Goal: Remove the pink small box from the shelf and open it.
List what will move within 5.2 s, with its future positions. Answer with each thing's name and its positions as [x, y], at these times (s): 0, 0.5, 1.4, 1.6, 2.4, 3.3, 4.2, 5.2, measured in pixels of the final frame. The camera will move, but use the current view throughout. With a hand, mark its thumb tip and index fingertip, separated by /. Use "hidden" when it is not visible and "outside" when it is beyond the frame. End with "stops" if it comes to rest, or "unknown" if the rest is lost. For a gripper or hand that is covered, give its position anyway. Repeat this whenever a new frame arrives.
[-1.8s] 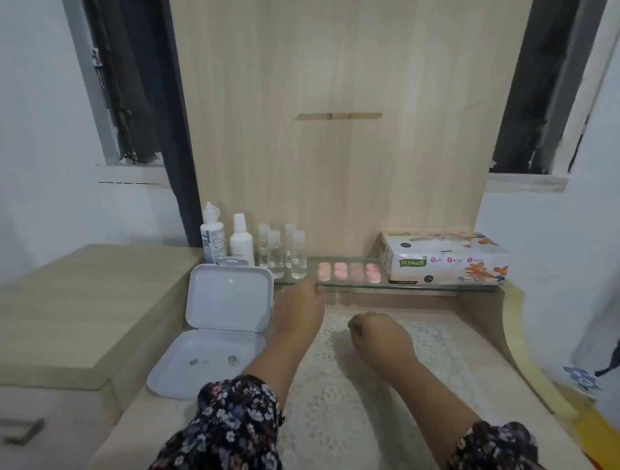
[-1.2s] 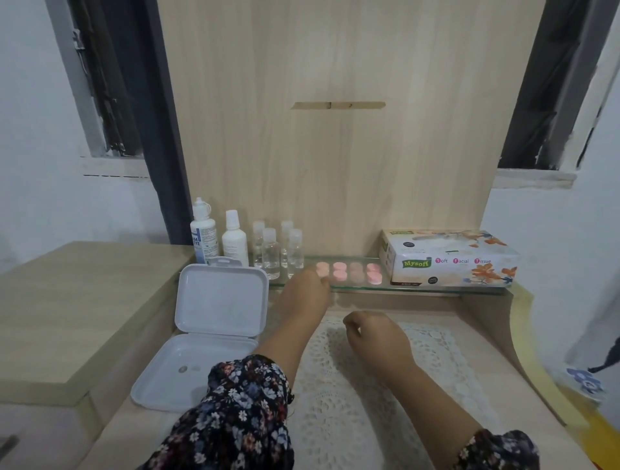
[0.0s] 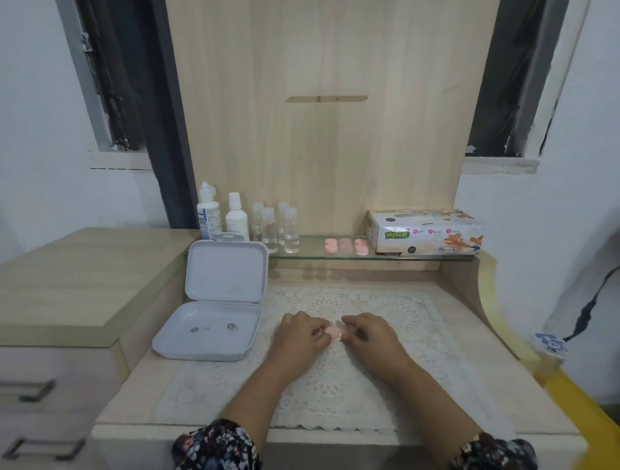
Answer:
pink lens case cap: [332, 330] [333, 328] [332, 325] [331, 325] [331, 324] [328, 316] stops
left hand: [331, 328]/[335, 319] [333, 329]/[339, 324] [334, 320]/[325, 322] [335, 325]/[328, 314] [333, 323]/[336, 299] [332, 314]/[328, 302] [334, 328]/[329, 322] [335, 329]/[329, 324]
right hand: [340, 327]/[340, 315] [340, 327]/[340, 322] [336, 326]/[338, 318] [340, 326]/[340, 319] [339, 325]/[340, 317] [339, 327]/[340, 316] [339, 329]/[342, 315] [333, 334]/[350, 301]

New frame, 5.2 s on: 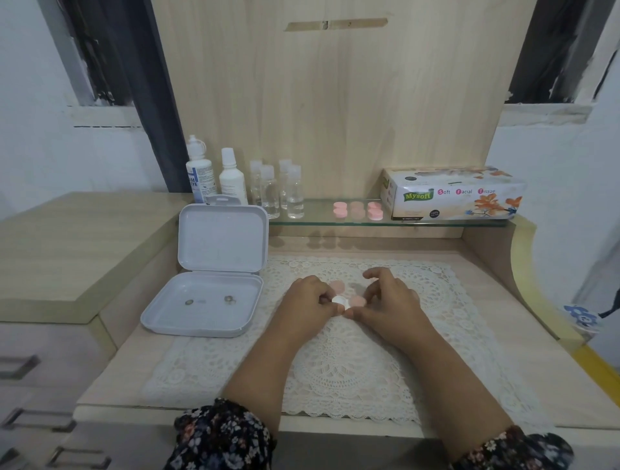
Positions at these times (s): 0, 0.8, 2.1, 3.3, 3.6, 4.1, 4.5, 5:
white contact lens case base: [346, 304] [346, 304] [347, 302] [249, 268] [236, 276] [240, 280] [279, 270] [345, 310]
left hand: [343, 303]/[337, 298] [345, 302]/[338, 299] [341, 307]/[338, 296] [243, 272]/[239, 268] [224, 278]/[225, 272] [219, 290]/[223, 282] [273, 274]/[268, 268] [341, 310]/[336, 298]
right hand: [342, 309]/[361, 272] [348, 301]/[360, 267] [360, 288]/[358, 275] [306, 272]/[299, 275] [294, 287]/[285, 290] [302, 288]/[291, 292] [348, 277]/[339, 280] [377, 287]/[367, 287]

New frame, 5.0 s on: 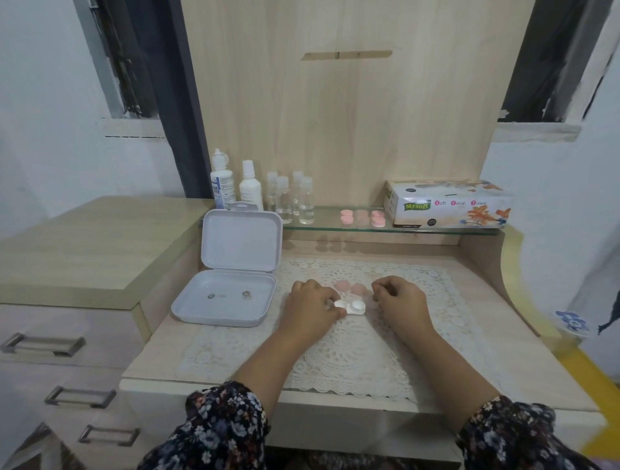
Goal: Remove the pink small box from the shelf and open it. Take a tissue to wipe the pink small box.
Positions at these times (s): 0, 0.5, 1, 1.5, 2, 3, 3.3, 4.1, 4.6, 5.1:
white tissue: hidden hidden hidden hidden hidden [437, 181] [379, 257] [341, 294] [348, 300] [356, 300]
left hand: [346, 306]/[342, 296] [341, 294]/[339, 289] [398, 202]/[396, 209] [403, 201]/[407, 192] [403, 199]/[409, 191] [388, 177]/[404, 186] [379, 248]/[382, 242] [344, 305]/[347, 283] [341, 297]/[341, 298] [340, 310]/[352, 286]
right hand: [379, 286]/[370, 286] [379, 288]/[371, 289] [438, 193]/[429, 193] [446, 195]/[441, 193] [415, 189]/[420, 197] [468, 139]/[460, 142] [387, 217]/[385, 222] [359, 303]/[358, 293] [360, 306]/[359, 295] [358, 307]/[357, 298]

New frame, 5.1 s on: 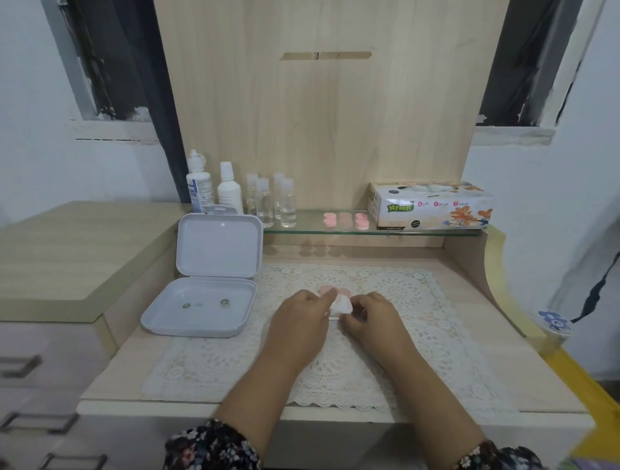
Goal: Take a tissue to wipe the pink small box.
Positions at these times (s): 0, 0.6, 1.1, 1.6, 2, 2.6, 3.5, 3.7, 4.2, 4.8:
white tissue: [340, 305] [313, 283] [329, 306] [326, 290] [332, 304] [327, 300] [330, 297] [350, 305] [350, 306] [351, 292]
left hand: [324, 316]/[336, 290] [301, 283]/[305, 277] [330, 309]/[324, 310] [316, 297]/[318, 299] [318, 334]/[316, 336] [315, 289]/[319, 297] [319, 285]/[323, 290] [342, 312]/[348, 302] [339, 305]/[346, 302] [338, 299]/[338, 289]
right hand: [342, 313]/[342, 303] [343, 312]/[343, 302] [343, 311]/[343, 301] [342, 312]/[343, 303] [339, 312]/[343, 304] [339, 313]/[341, 305] [339, 314]/[341, 306] [339, 314]/[348, 320] [340, 317]/[344, 318] [340, 319]/[344, 314]

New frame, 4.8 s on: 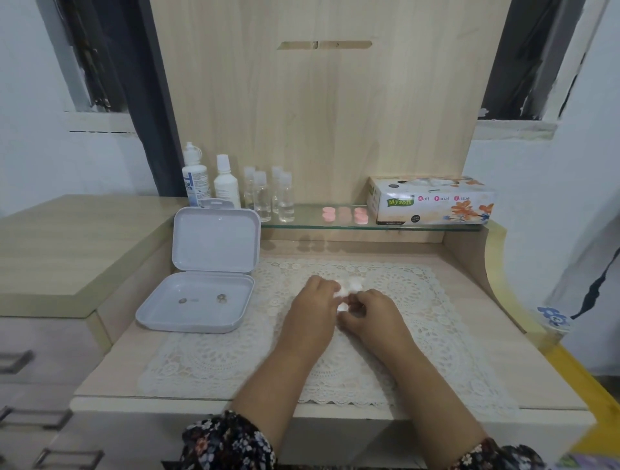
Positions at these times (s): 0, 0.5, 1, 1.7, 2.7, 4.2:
white tissue: [350, 287] [348, 293] [342, 293] [348, 291] [333, 279] [339, 292]
left hand: [337, 295]/[337, 285] [334, 317]/[344, 309] [335, 298]/[341, 298] [336, 301]/[351, 297] [330, 290]/[331, 277] [335, 312]/[342, 304]

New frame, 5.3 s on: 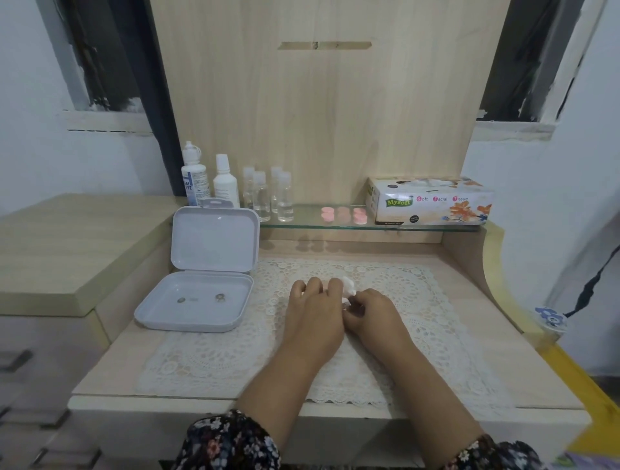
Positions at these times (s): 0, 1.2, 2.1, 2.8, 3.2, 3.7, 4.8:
white contact lens case base: hidden [339, 305] [335, 307] [339, 305] [338, 298] [342, 291] [357, 269]
white tissue: [348, 289] [342, 290] [327, 286] [330, 287] [314, 288] [329, 316] [328, 303]
left hand: [336, 308]/[340, 301] [334, 292]/[340, 283] [324, 296]/[327, 291] [321, 295]/[328, 297] [310, 293]/[317, 300] [328, 282]/[338, 286] [303, 295]/[326, 294]
right hand: [339, 311]/[348, 318] [336, 307]/[345, 314] [335, 305]/[337, 303] [342, 308]/[339, 292] [345, 303]/[341, 297] [345, 299]/[344, 281] [362, 279]/[360, 267]

